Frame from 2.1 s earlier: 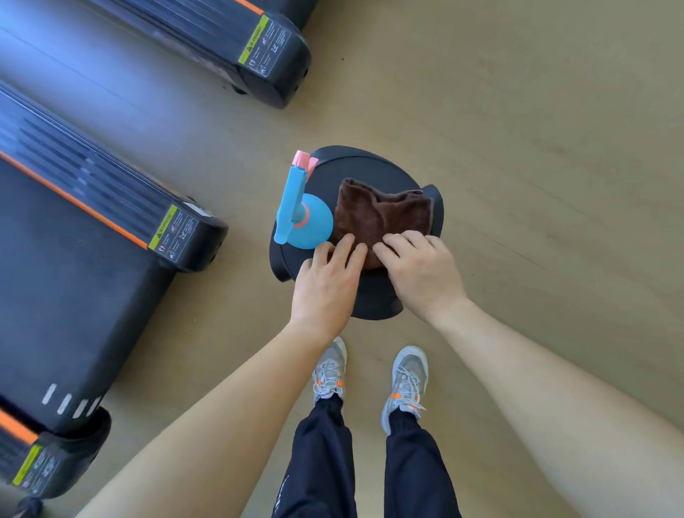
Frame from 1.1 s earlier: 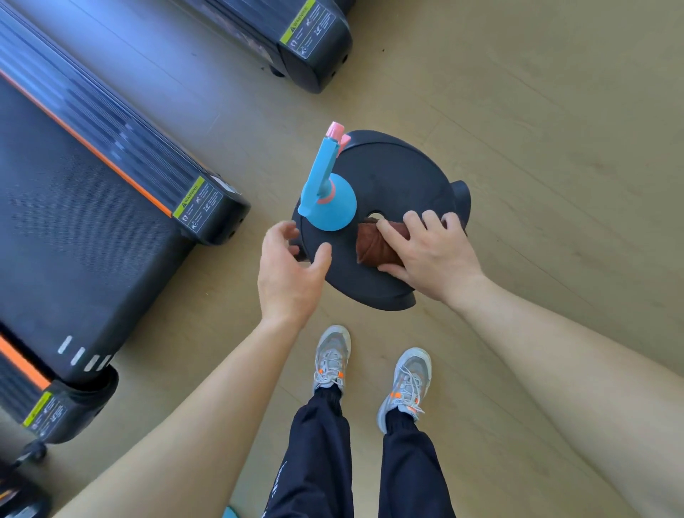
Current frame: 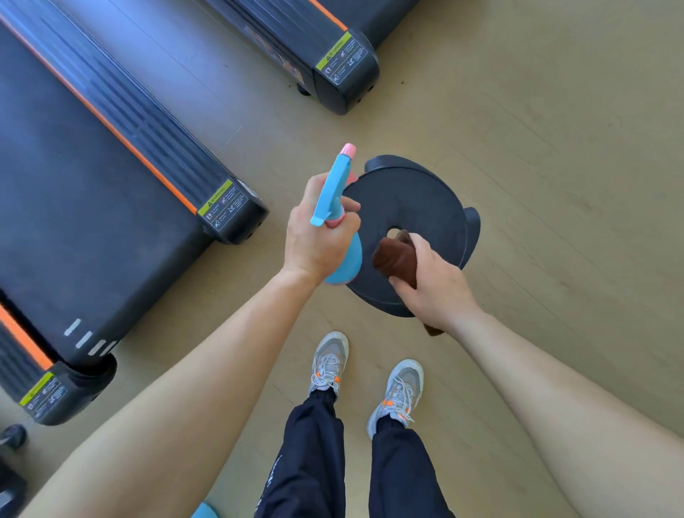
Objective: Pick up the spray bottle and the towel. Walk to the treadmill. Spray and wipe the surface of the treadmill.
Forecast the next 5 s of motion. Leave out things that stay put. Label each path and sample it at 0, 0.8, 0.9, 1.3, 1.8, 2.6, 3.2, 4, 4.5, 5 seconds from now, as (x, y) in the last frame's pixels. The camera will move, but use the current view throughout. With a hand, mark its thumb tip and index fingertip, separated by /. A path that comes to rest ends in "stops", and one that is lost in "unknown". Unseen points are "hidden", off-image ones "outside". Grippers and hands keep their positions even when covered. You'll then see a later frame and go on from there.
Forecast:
blue spray bottle with pink trim: (338, 235) outside outside hidden hidden hidden hidden outside outside outside
brown towel: (403, 267) outside outside outside hidden hidden hidden outside outside outside
left hand: (347, 220)/(347, 184) outside unknown
right hand: (391, 274)/(403, 240) outside unknown

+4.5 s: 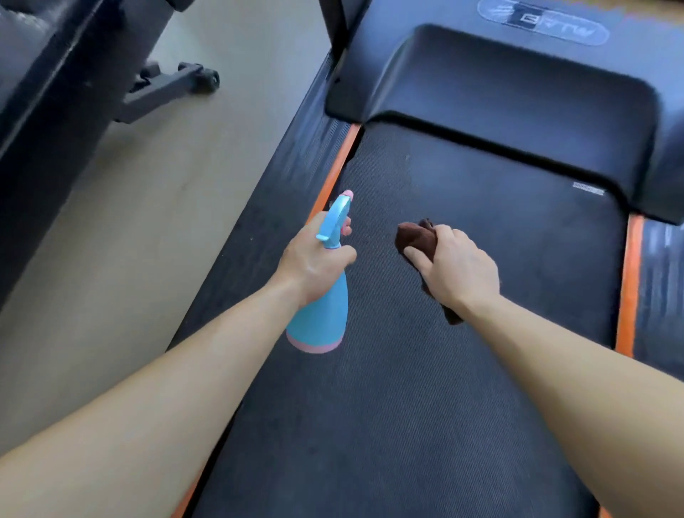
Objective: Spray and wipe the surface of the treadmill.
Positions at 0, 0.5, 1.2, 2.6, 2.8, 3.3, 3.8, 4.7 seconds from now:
blue spray bottle with pink trim: (322, 294) (348, 229) (354, 220) (325, 225) (322, 220) (323, 221) (321, 222) (315, 231)
brown towel: (421, 250) (448, 189) (442, 194) (401, 134) (384, 170) (370, 179) (366, 175) (376, 160)
left hand: (350, 253)/(354, 224) (375, 198)/(381, 177) (378, 190)/(385, 181) (339, 194)/(350, 167) (340, 193)/(349, 174) (340, 191)/(349, 176) (334, 193)/(344, 159) (333, 203)/(343, 162)
right hand: (409, 245)/(434, 243) (441, 191)/(456, 177) (428, 194)/(451, 184) (387, 139)/(406, 130) (375, 177)/(392, 168) (364, 183)/(378, 174) (363, 185)/(375, 172) (346, 159)/(363, 152)

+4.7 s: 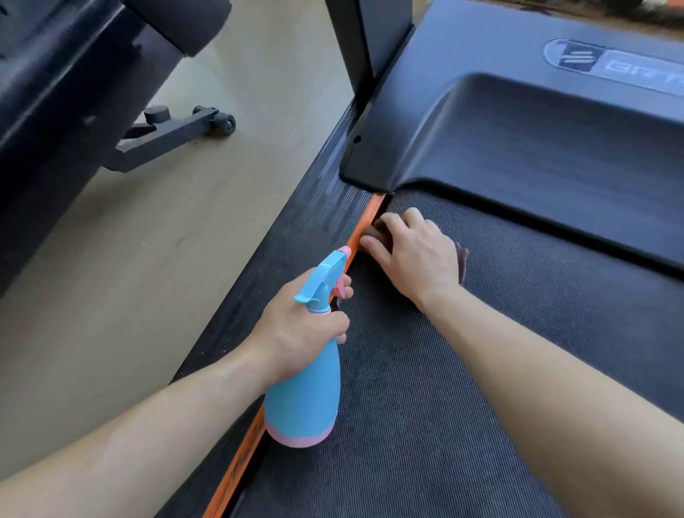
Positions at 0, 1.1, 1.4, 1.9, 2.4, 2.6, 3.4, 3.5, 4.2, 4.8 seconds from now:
blue spray bottle with pink trim: (306, 368) (314, 348) (320, 335) (365, 360) (443, 380) (452, 388) (403, 357) (397, 356) (387, 344) (382, 342)
brown towel: (404, 246) (406, 212) (413, 203) (487, 342) (546, 389) (552, 395) (500, 344) (527, 280) (516, 242) (470, 267)
left hand: (337, 322)/(356, 263) (342, 297)/(362, 247) (346, 287)/(363, 246) (413, 331)/(426, 301) (496, 352)/(510, 328) (514, 359)/(505, 345) (447, 320)/(482, 270) (436, 315)/(470, 273) (422, 302)/(439, 278) (415, 301)/(433, 283)
right hand: (362, 243)/(386, 231) (392, 216)/(413, 207) (399, 204)/(417, 195) (478, 345)/(489, 327) (531, 390)/(544, 370) (538, 398)/(552, 377) (492, 352)/(502, 331) (517, 280)/(533, 267) (500, 238)/(519, 236) (459, 269)/(478, 261)

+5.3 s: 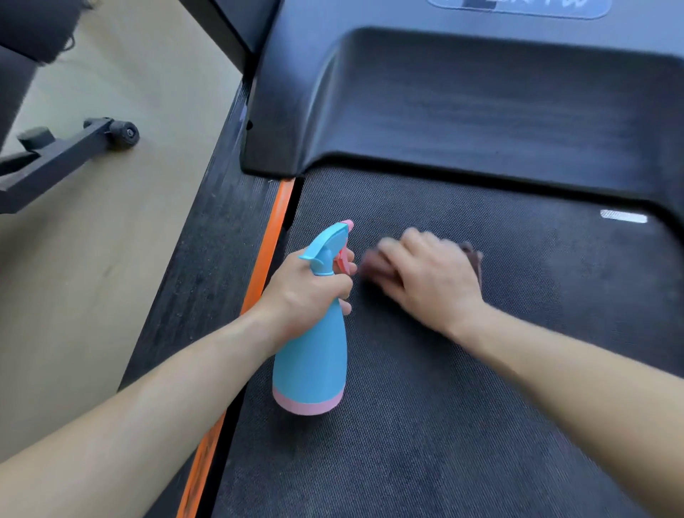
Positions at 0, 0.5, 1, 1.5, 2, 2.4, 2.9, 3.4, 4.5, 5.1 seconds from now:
blue spray bottle with pink trim: (312, 337) (320, 341) (327, 342) (364, 335) (401, 339) (421, 335) (425, 334) (427, 332) (462, 374) (482, 370)
brown towel: (389, 265) (429, 294) (450, 313) (487, 325) (527, 334) (568, 315) (560, 284) (553, 321) (570, 397) (598, 336)
left hand: (348, 290)/(359, 257) (353, 290)/(369, 263) (367, 296)/(379, 275) (415, 298)/(426, 276) (460, 304)/(469, 279) (482, 301)/(483, 282) (482, 300)/(492, 282) (487, 298)/(489, 279) (530, 348)/(536, 327) (549, 343)/(553, 321)
right hand: (380, 271)/(392, 250) (416, 300)/(428, 278) (438, 321)/(448, 296) (474, 330)/(484, 307) (514, 341)/(519, 312) (556, 317)/(570, 297) (549, 284)/(569, 271) (543, 324)/(554, 303) (559, 401)/(571, 376) (585, 337)/(604, 318)

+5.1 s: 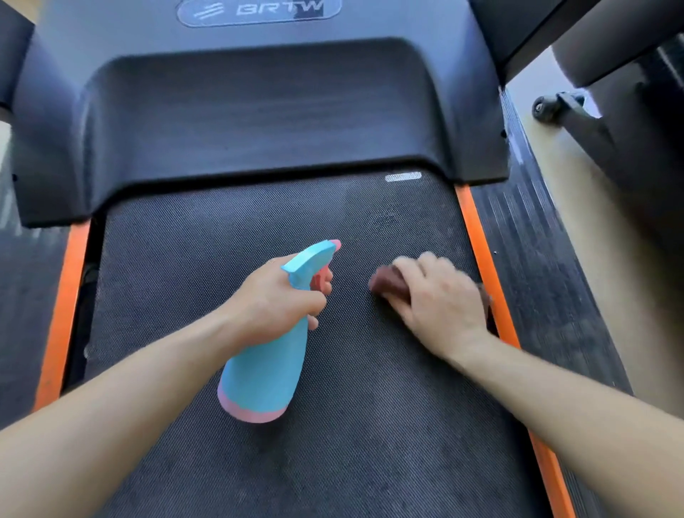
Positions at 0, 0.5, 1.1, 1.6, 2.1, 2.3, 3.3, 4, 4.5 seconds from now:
blue spray bottle with pink trim: (270, 350) (255, 335) (246, 339) (246, 341) (239, 343) (241, 343) (218, 344) (229, 346) (268, 344)
brown towel: (399, 284) (378, 269) (387, 225) (426, 190) (427, 181) (418, 179) (344, 301) (383, 216) (403, 231)
left hand: (321, 307)/(332, 286) (291, 287)/(315, 251) (291, 290)/(307, 259) (290, 292)/(304, 260) (283, 293)/(297, 267) (286, 296)/(299, 272) (262, 294)/(274, 273) (276, 301)/(293, 275) (314, 303)/(333, 280)
right hand: (386, 289)/(403, 267) (366, 281)/(380, 261) (379, 231)/(396, 216) (416, 191)/(435, 192) (413, 173)/(434, 177) (406, 167)/(423, 174) (335, 314)/(341, 289) (365, 224)/(382, 206) (386, 240)/(403, 222)

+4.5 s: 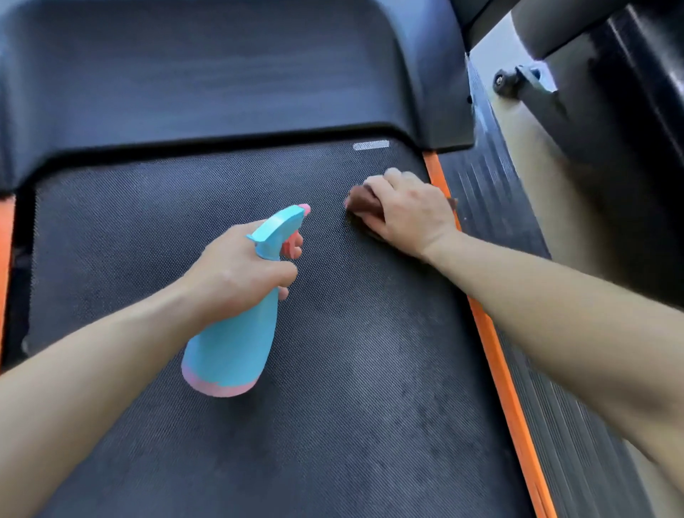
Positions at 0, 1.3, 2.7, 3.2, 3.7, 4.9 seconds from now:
blue spray bottle with pink trim: (237, 320) (246, 308) (234, 322) (236, 341) (168, 423) outside
brown towel: (373, 201) (416, 176) (431, 254) (399, 275) (330, 281) (172, 442)
left hand: (285, 275)/(303, 251) (292, 269)/(306, 240) (286, 286)/(304, 246) (280, 297)/(298, 271) (218, 360)/(245, 312) outside
right hand: (357, 210)/(373, 192) (403, 170)/(424, 165) (422, 264)/(443, 262) (389, 289)/(408, 276) (321, 287)/(337, 271) (165, 468)/(165, 420)

